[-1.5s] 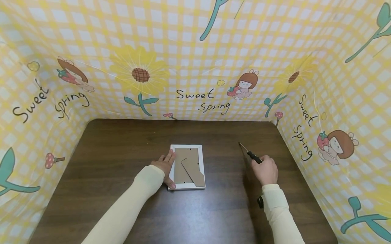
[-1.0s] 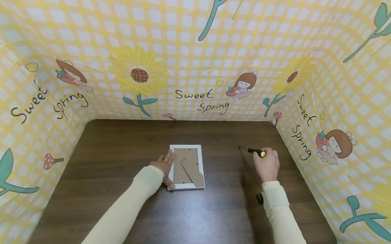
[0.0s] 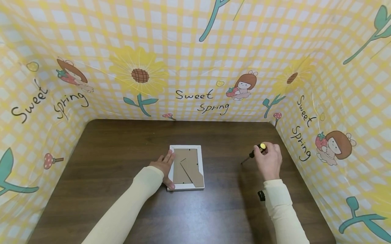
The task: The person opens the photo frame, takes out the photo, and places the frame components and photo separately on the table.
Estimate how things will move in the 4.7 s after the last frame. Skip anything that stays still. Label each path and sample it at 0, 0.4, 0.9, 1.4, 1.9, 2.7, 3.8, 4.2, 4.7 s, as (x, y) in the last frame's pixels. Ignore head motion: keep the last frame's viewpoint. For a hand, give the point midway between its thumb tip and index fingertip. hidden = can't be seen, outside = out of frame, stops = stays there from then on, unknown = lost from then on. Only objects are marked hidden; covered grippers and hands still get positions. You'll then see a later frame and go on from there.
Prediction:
black and yellow screwdriver: (253, 154) (253, 153) (249, 152) (245, 153) (240, 153) (235, 156) (218, 159) (212, 159) (204, 158)
right hand: (251, 145) (250, 144) (247, 142) (241, 141) (237, 140) (229, 139) (206, 143) (201, 141) (197, 139)

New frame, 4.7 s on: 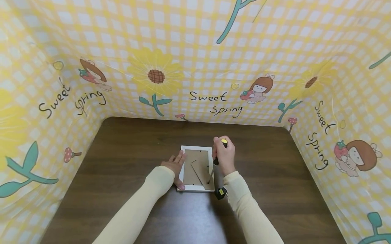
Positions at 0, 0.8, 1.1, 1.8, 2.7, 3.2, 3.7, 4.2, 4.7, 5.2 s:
black and yellow screwdriver: (216, 160) (204, 159) (201, 158) (200, 156) (197, 154) (197, 155) (194, 155) (199, 159) (200, 164) (201, 169)
right hand: (209, 141) (198, 141) (195, 140) (192, 137) (189, 135) (187, 137) (184, 136) (191, 141) (190, 149) (193, 156)

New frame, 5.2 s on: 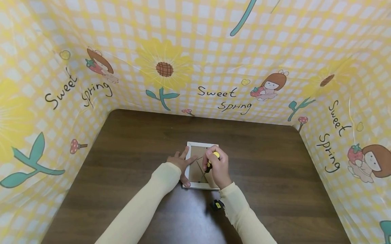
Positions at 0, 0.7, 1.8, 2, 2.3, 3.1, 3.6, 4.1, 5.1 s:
black and yellow screwdriver: (208, 167) (207, 170) (224, 160) (223, 163) (224, 170) (211, 173) (210, 175) (209, 175) (208, 168)
right hand: (201, 154) (198, 160) (219, 150) (214, 154) (212, 167) (202, 171) (201, 173) (201, 172) (202, 166)

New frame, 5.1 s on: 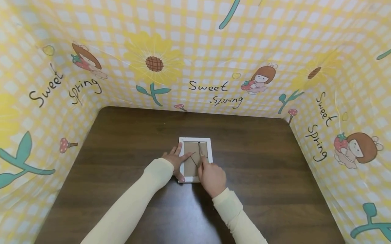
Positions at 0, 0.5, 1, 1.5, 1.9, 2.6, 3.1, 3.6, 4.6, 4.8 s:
black and yellow screwdriver: (202, 163) (209, 149) (207, 159) (207, 158) (207, 148) (202, 138) (202, 135) (202, 138) (214, 170) (213, 169)
left hand: (182, 165) (181, 166) (182, 165) (181, 165) (182, 164) (182, 164) (182, 164) (182, 165) (188, 165) (191, 165)
right hand: (195, 161) (199, 151) (198, 157) (197, 155) (199, 150) (194, 132) (193, 125) (193, 133) (205, 168) (204, 167)

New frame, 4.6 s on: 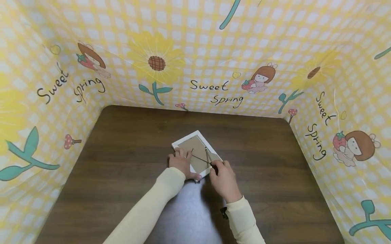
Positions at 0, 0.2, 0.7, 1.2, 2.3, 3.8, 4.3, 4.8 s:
black and yellow screwdriver: (214, 167) (214, 166) (214, 165) (211, 167) (207, 166) (204, 149) (205, 146) (204, 144)
left hand: (189, 163) (192, 163) (185, 162) (187, 167) (190, 171) stops
right hand: (205, 165) (205, 164) (205, 164) (203, 165) (200, 164) (201, 142) (201, 131) (199, 126)

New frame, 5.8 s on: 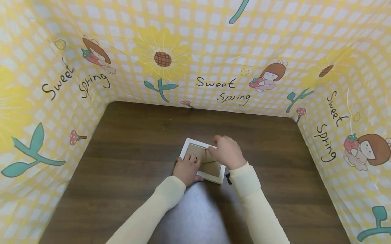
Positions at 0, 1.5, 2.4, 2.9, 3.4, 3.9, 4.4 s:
black and yellow screwdriver: (211, 149) (213, 158) (211, 141) (209, 140) (217, 148) (258, 159) (252, 169)
left hand: (194, 170) (194, 170) (195, 169) (195, 169) (195, 169) (192, 169) (183, 168)
right hand: (205, 145) (208, 161) (205, 122) (204, 119) (213, 142) (251, 157) (247, 170)

